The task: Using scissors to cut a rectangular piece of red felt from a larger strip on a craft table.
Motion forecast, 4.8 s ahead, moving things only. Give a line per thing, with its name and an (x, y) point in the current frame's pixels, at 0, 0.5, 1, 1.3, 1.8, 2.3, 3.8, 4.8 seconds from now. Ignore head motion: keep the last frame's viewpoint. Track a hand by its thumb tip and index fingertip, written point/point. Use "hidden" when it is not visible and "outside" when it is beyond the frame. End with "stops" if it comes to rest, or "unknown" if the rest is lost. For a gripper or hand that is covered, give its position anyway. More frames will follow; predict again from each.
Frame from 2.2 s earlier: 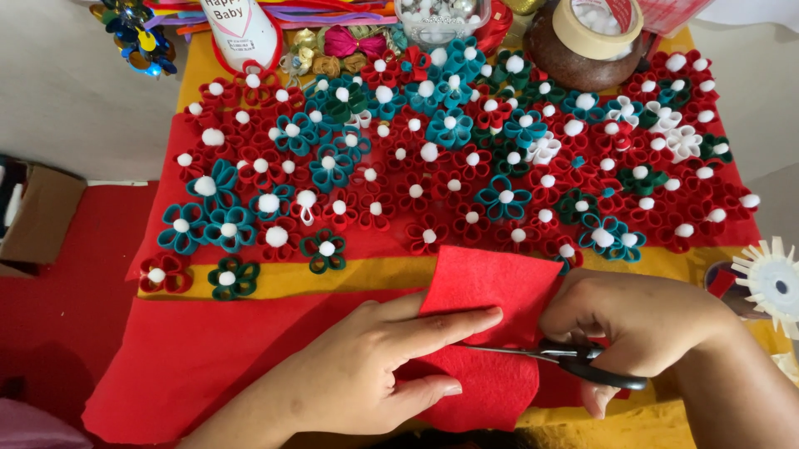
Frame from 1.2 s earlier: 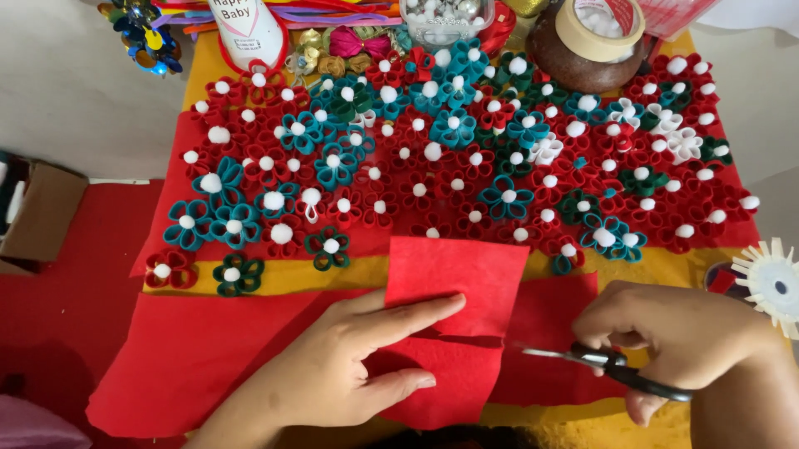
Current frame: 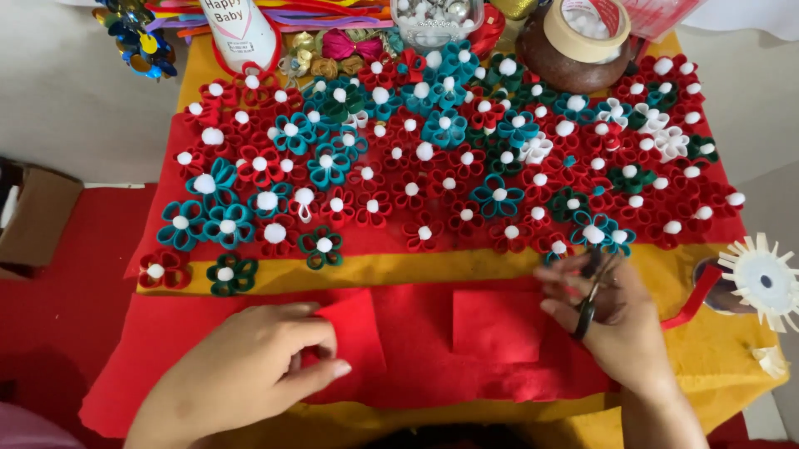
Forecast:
black-handled scissors: (591, 293) (549, 303) (611, 299) (603, 302) (633, 317) (626, 358) (594, 317) (551, 390)
rectangular red felt piece: (496, 326) (494, 323) (510, 325) (502, 324) (473, 312) (491, 328) (487, 306) (479, 303)
red felt offcut with uneven edge: (342, 339) (323, 328) stops
left hand: (343, 365)/(314, 373) (447, 402)/(449, 356) (488, 351)/(459, 262) (471, 344)/(480, 346) (459, 332)/(477, 310) (474, 353)/(481, 313) (478, 336)/(481, 293) (475, 346)/(458, 292)
right hand: (551, 305)/(577, 271) (531, 330)/(564, 291) (557, 322)/(589, 273) (551, 316)/(587, 276) (588, 337)/(601, 325) (626, 404)/(576, 361) (541, 339)/(556, 295) (570, 434)/(515, 406)

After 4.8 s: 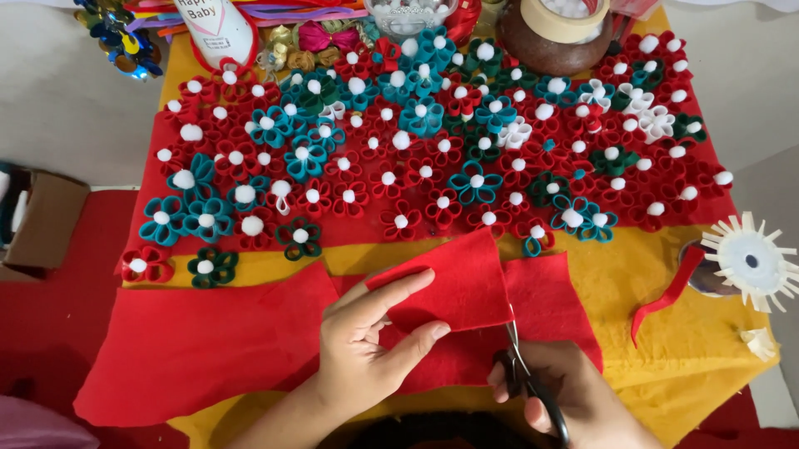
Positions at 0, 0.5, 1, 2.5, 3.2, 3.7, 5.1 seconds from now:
black-handled scissors: (524, 372) (524, 370) (525, 368) (535, 372) (529, 370) (529, 368) (542, 371)
rectangular red felt piece: (447, 286) (447, 285) (455, 284) (464, 314) (459, 310) (461, 307) (471, 342)
left hand: (444, 328)/(425, 275) (452, 322)/(430, 273) (457, 326)/(425, 264) (471, 354)/(447, 291) (470, 354)/(443, 290) (471, 351)/(442, 285) (477, 383)/(452, 316)
right hand: (537, 412)/(493, 390) (542, 408)/(498, 395) (537, 405)/(512, 400) (552, 407)/(513, 401) (541, 407)/(515, 403) (539, 407)/(523, 403) (563, 409)/(506, 360)

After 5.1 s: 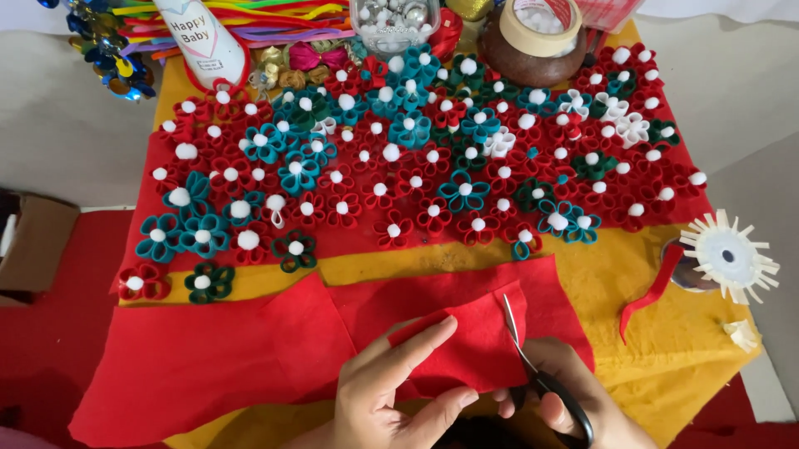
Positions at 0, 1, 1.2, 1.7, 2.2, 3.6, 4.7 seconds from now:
black-handled scissors: (534, 373) (539, 383) (538, 385) (534, 379) (531, 375) (537, 377) (449, 285)
rectangular red felt piece: (464, 345) (471, 350) (470, 349) (466, 346) (464, 341) (472, 359) (359, 303)
left hand: (472, 385)/(445, 320) (476, 383)/(452, 321) (475, 382)/(450, 319) (472, 381)/(448, 318) (473, 379)/(448, 318) (483, 392)/(455, 331) (363, 305)/(343, 293)
right hand: (555, 408)/(500, 364) (556, 422)/(503, 405) (553, 425)/(492, 398) (546, 415)/(485, 390) (540, 411)/(503, 395) (545, 415)/(495, 396) (437, 295)/(460, 277)

